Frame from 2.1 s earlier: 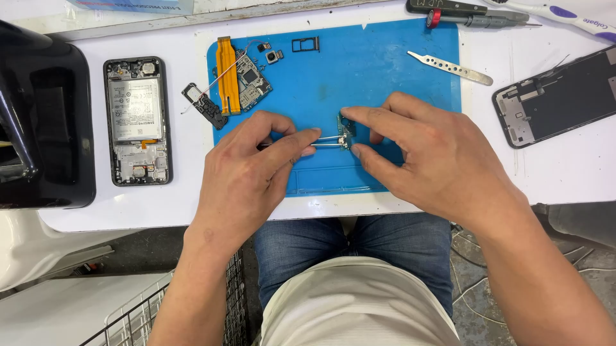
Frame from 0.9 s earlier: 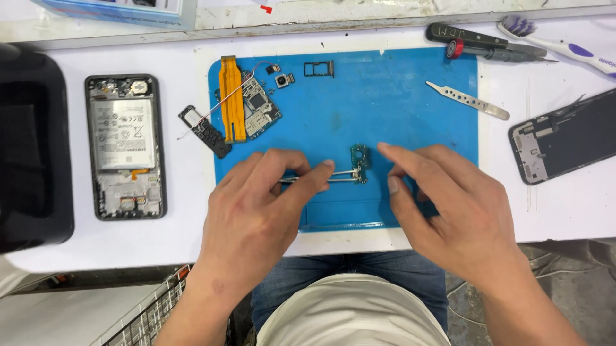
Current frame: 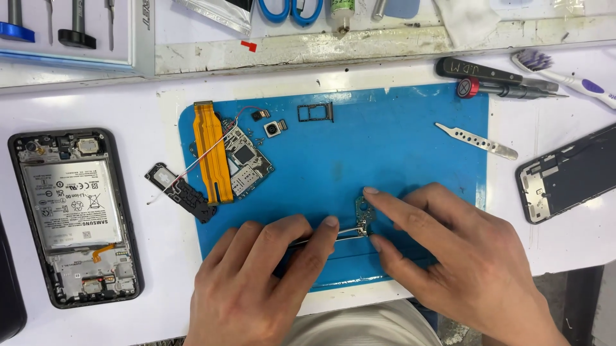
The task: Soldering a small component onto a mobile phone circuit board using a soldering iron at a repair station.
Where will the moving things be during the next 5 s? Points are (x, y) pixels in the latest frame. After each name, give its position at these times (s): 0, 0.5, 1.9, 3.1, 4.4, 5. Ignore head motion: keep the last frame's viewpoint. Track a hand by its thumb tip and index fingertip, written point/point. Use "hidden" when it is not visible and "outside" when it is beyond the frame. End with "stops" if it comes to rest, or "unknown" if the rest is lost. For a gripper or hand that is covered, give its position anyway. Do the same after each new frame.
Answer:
metal tweezers: (337, 235) (340, 234) (339, 237) (326, 244) (340, 240) (334, 238)
left hand: (323, 243)/(334, 225) (324, 237)/(338, 222) (328, 240)/(342, 224) (309, 247)/(322, 233) (325, 242)/(342, 227) (312, 242)/(331, 232)
right hand: (381, 244)/(372, 193) (383, 244)/(374, 193) (384, 245)/(374, 193) (374, 238)/(372, 225) (374, 244)/(372, 193) (377, 238)/(370, 221)

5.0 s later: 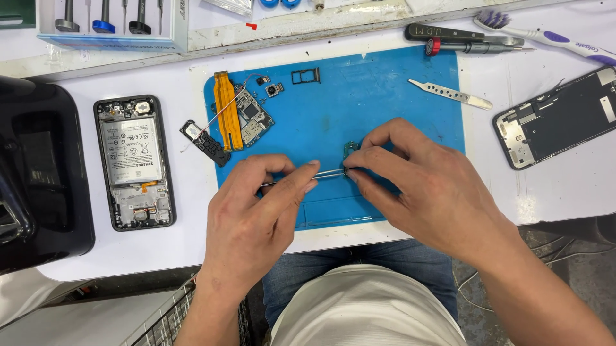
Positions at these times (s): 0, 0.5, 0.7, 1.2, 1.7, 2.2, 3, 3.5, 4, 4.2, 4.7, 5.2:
left hand: (303, 180)/(316, 165) (308, 171)/(321, 160) (295, 168)/(320, 159) (296, 178)/(318, 165) (301, 175)/(322, 163) (300, 173)/(321, 163) (295, 176)/(308, 159) (292, 174)/(305, 162) (297, 178)/(308, 163) (298, 176)/(309, 162) (306, 180)/(318, 168) (307, 181)/(324, 168)
right hand: (358, 176)/(350, 161) (356, 183)/(350, 141) (355, 185)/(348, 142) (360, 184)/(353, 144) (357, 180)/(354, 152) (358, 176)/(354, 163) (354, 179)/(350, 169) (355, 176)/(353, 171) (355, 178)/(347, 163) (354, 176)/(345, 165) (366, 173)/(355, 160) (365, 174)/(357, 161)

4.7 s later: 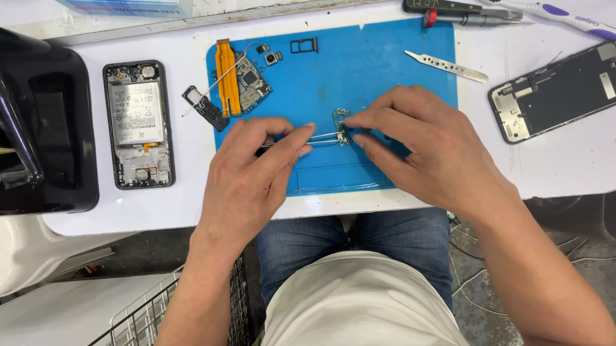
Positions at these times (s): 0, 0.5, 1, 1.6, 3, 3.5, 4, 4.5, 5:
left hand: (300, 143)/(310, 127) (301, 145)/(316, 128) (299, 143)/(311, 130) (294, 137)/(314, 127) (284, 141)/(309, 131) (293, 142)/(313, 132) (299, 143)/(313, 132) (302, 140)/(312, 129) (307, 140)/(314, 128)
right hand: (358, 136)/(347, 122) (358, 139)/(349, 125) (353, 151)/(335, 106) (352, 148)/(338, 106) (444, 61)/(442, 55) (358, 138)/(352, 132) (372, 138)/(367, 129) (355, 139)/(347, 128) (352, 143)/(345, 127)

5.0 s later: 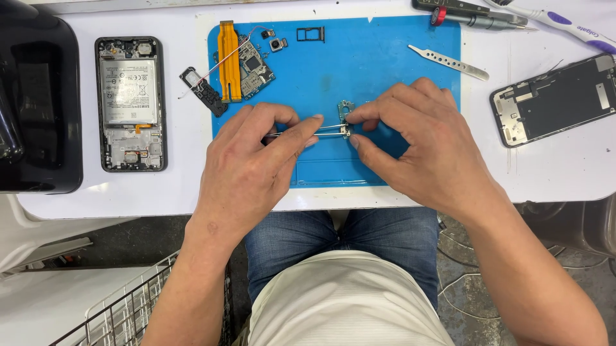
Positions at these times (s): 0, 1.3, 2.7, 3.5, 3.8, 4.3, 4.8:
metal tweezers: (320, 131) (317, 131) (322, 130) (310, 116) (308, 117) (314, 116) (314, 113)
left hand: (310, 132)/(318, 120) (303, 132)/(319, 118) (299, 127)/(322, 119) (336, 127)/(331, 125) (348, 120)/(345, 120) stops
right hand: (354, 138)/(349, 122) (354, 133)/(351, 126) (358, 132)/(352, 126) (365, 141)/(357, 94) stops

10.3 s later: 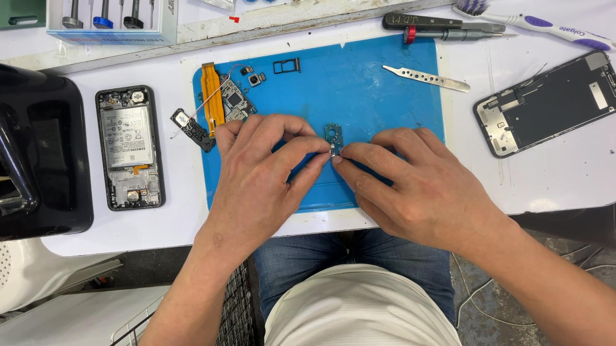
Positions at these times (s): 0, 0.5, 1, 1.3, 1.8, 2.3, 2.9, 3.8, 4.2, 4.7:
metal tweezers: hidden hidden hidden hidden (289, 146) (281, 148) (288, 131) (326, 121) (315, 126) (306, 135)
left hand: (329, 153)/(326, 148) (330, 153)/(327, 147) (324, 152)/(324, 148) (325, 156)/(324, 146) (301, 153)/(298, 131) (266, 153)/(271, 145) (292, 153)/(296, 125) (322, 138)/(335, 126) (316, 148)/(313, 131) (317, 157)/(308, 141)
right hand: (352, 177)/(339, 161) (350, 178)/(339, 160) (352, 176)/(339, 162) (350, 177)/(337, 161) (353, 180)/(341, 163) (374, 163)/(362, 160) (365, 164)/(358, 161) (368, 164)/(363, 160) stops

